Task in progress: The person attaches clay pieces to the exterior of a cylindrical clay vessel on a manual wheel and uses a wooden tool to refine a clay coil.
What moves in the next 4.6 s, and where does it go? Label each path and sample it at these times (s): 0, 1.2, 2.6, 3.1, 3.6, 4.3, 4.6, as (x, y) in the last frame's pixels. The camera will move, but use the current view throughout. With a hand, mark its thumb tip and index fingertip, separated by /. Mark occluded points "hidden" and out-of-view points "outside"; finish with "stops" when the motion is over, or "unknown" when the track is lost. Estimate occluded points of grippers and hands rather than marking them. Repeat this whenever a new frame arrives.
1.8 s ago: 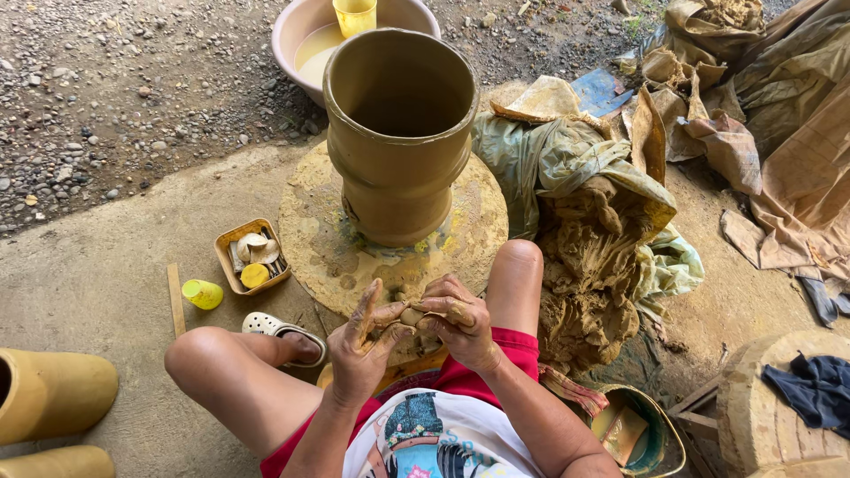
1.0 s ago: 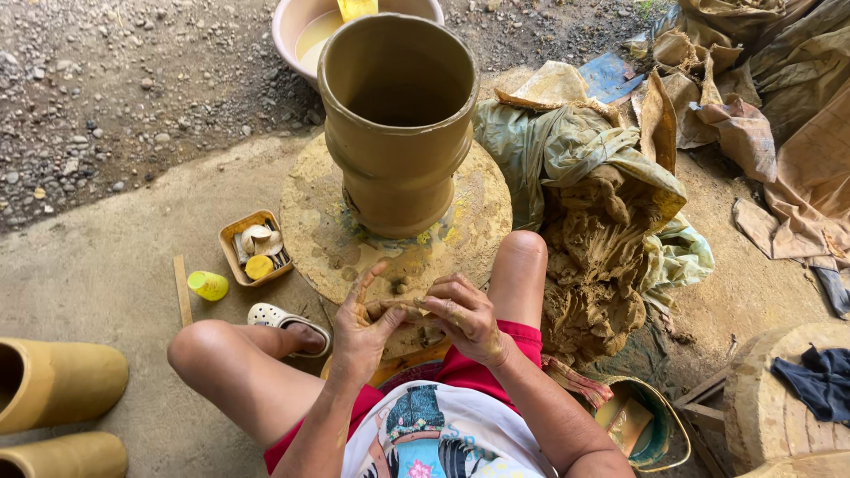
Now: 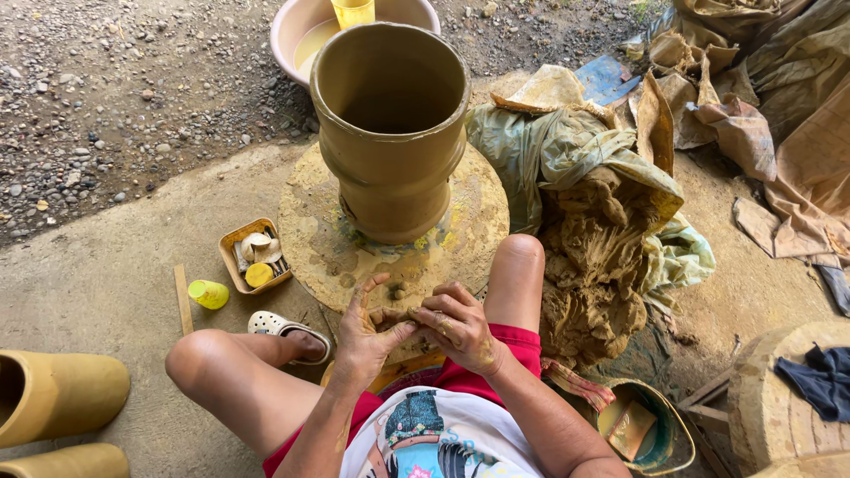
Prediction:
round pottery wheel: (393, 227) (389, 217) (383, 212) (391, 220) stops
small clay piece: (402, 316) (317, 252) (374, 171) (380, 174) (388, 176) stops
small clay piece: hidden hidden hidden hidden (394, 267) (387, 281) (388, 283)
left hand: (413, 322)/(387, 273) (331, 248)/(322, 234) (382, 171)/(376, 165) (383, 174)/(304, 146) (337, 229)/(296, 214) (378, 275)/(380, 263) (390, 281)/(387, 272)
right hand: (420, 330)/(415, 309) (425, 318)/(427, 293) (410, 317)/(408, 292) (409, 322)/(412, 296) (395, 274)/(388, 270) (394, 279)/(389, 268) (397, 292)/(393, 273)

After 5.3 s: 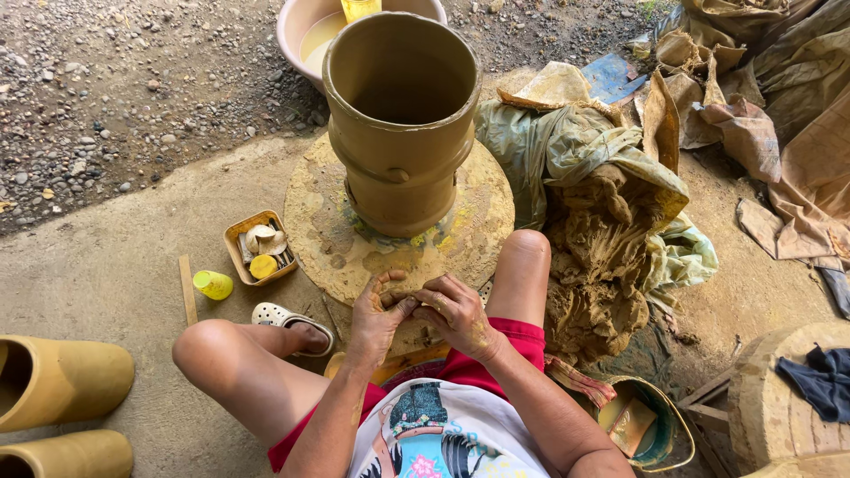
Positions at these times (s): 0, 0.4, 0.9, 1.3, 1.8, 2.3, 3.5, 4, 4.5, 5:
small clay piece: (402, 297) (409, 303) (410, 303) (409, 309) (415, 309) (421, 309) (423, 176) stops
left hand: (411, 298)/(402, 272) (418, 310)/(406, 272) (420, 315)/(403, 269) (419, 315)/(398, 268) (415, 305)/(399, 267) (424, 329)/(390, 269) (389, 313)/(369, 281) (390, 315)/(372, 283) (384, 317)/(370, 290) (373, 313)/(360, 287)
right hand: (421, 312)/(417, 291) (428, 317)/(424, 295) (430, 317)/(427, 297) (430, 320)/(425, 300) (435, 321)/(429, 304) (431, 318)/(433, 302) (423, 180)/(428, 171) (418, 173)/(423, 165) (421, 168)/(444, 162) (424, 211)/(436, 215)

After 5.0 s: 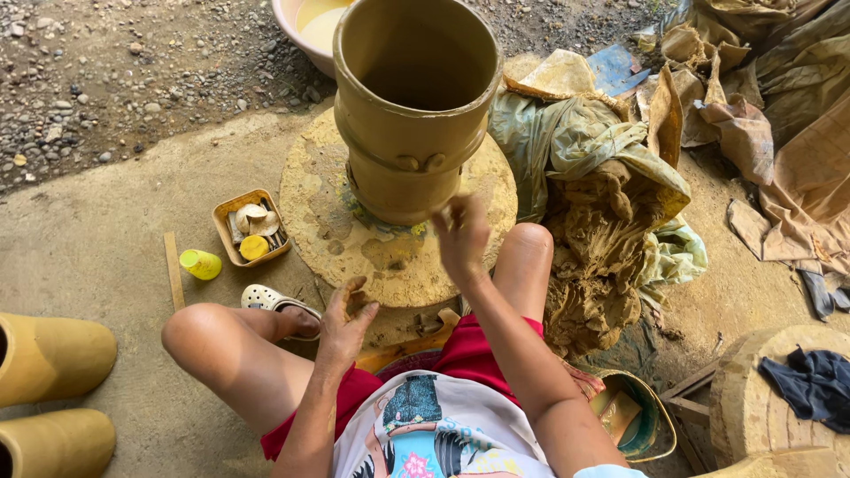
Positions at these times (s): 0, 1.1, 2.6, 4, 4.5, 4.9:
small clay piece: (397, 264) (402, 263) (415, 307) (421, 310) (437, 309) (426, 314)
left hand: (377, 305)/(364, 278) (382, 302)/(375, 282) (419, 310)/(402, 272) (420, 318)/(399, 271) (429, 323)/(392, 264) (419, 313)/(401, 269)
right hand: (434, 202)/(446, 206) (404, 270)/(400, 259) (431, 322)/(427, 300) (437, 321)/(434, 300) (436, 320)/(440, 300) (429, 323)/(420, 305)

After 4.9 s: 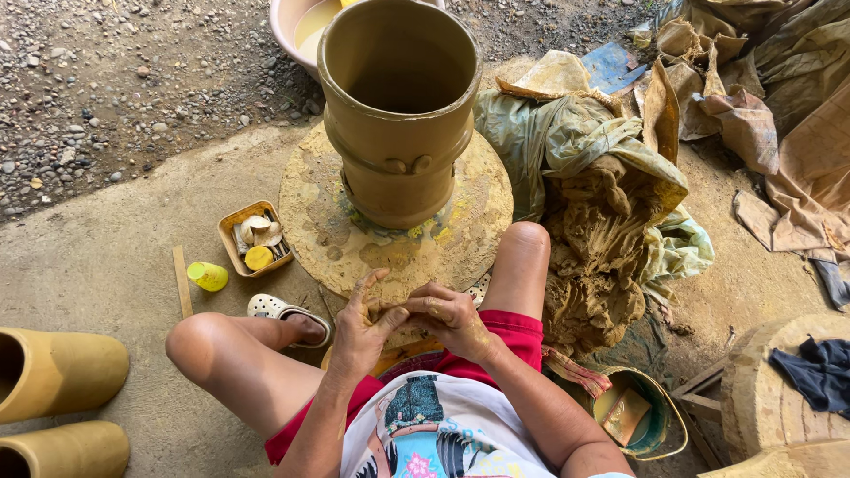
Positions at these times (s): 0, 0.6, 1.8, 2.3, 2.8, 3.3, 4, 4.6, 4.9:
small clay piece: (405, 312) (402, 231) (394, 159) (404, 158) (412, 157) (412, 153) stops
left hand: (403, 312)/(384, 271) (388, 306)/(384, 283) (380, 311)/(376, 290) (368, 306)/(354, 285) (358, 298)/(325, 254) (366, 299)/(328, 260) (369, 300)/(330, 262) (372, 298)/(338, 262) (355, 298)/(320, 261)
right hand: (412, 322)/(402, 303) (407, 229)/(424, 180) (415, 170)/(416, 155) (414, 166)/(447, 152) (414, 171)/(471, 145) (415, 165)/(472, 138) (411, 170)/(479, 141) (387, 199)/(432, 159) (495, 221)/(504, 219)

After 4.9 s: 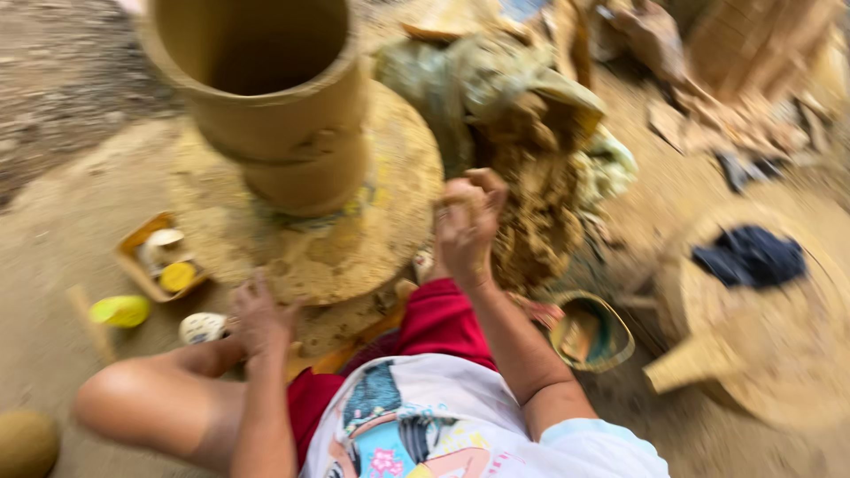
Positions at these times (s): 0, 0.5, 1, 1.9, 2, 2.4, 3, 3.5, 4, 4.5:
left hand: (303, 301)/(255, 270) (233, 324)/(173, 302) (294, 303)/(251, 262) (296, 305)/(251, 272) stops
right hand: (434, 202)/(442, 200) (566, 298)/(568, 295) (598, 244)/(602, 245) (342, 197)/(342, 152) (352, 191)/(337, 146) (348, 177)/(365, 143) (331, 162)/(395, 104) (323, 165)/(395, 95) (334, 140)/(396, 88) (346, 154)/(403, 109)

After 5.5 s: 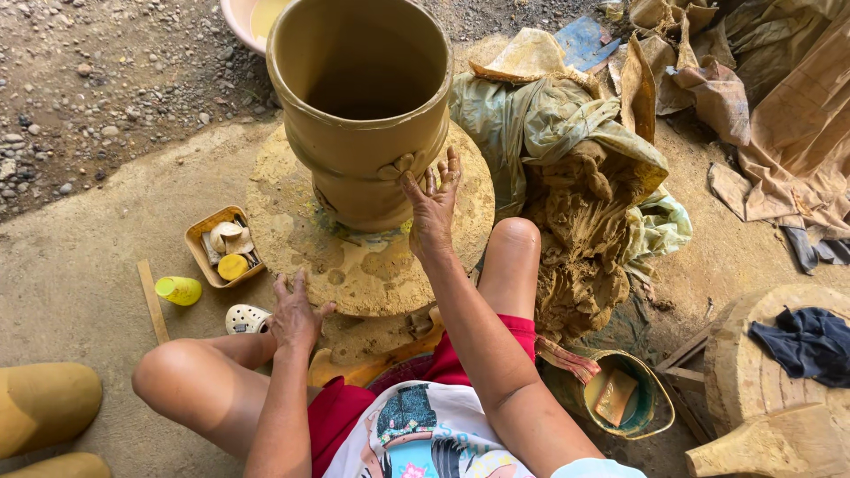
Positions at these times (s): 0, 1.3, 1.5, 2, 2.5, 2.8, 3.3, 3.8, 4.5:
left hand: (334, 306)/(300, 269) (340, 311)/(304, 273) (343, 311)/(304, 273) (343, 313)/(304, 277) (351, 312)/(309, 279) (361, 314)/(318, 282) (371, 326)/(342, 288) (407, 349)/(403, 316) (408, 344)/(412, 332)
right hand: (402, 179)/(454, 148) (387, 211)/(421, 165) (378, 205)/(413, 158) (372, 217)/(402, 173) (395, 215)/(419, 173) (388, 215)/(422, 171) (435, 182)/(443, 160) (396, 235)/(421, 196) (361, 232)/(347, 204)

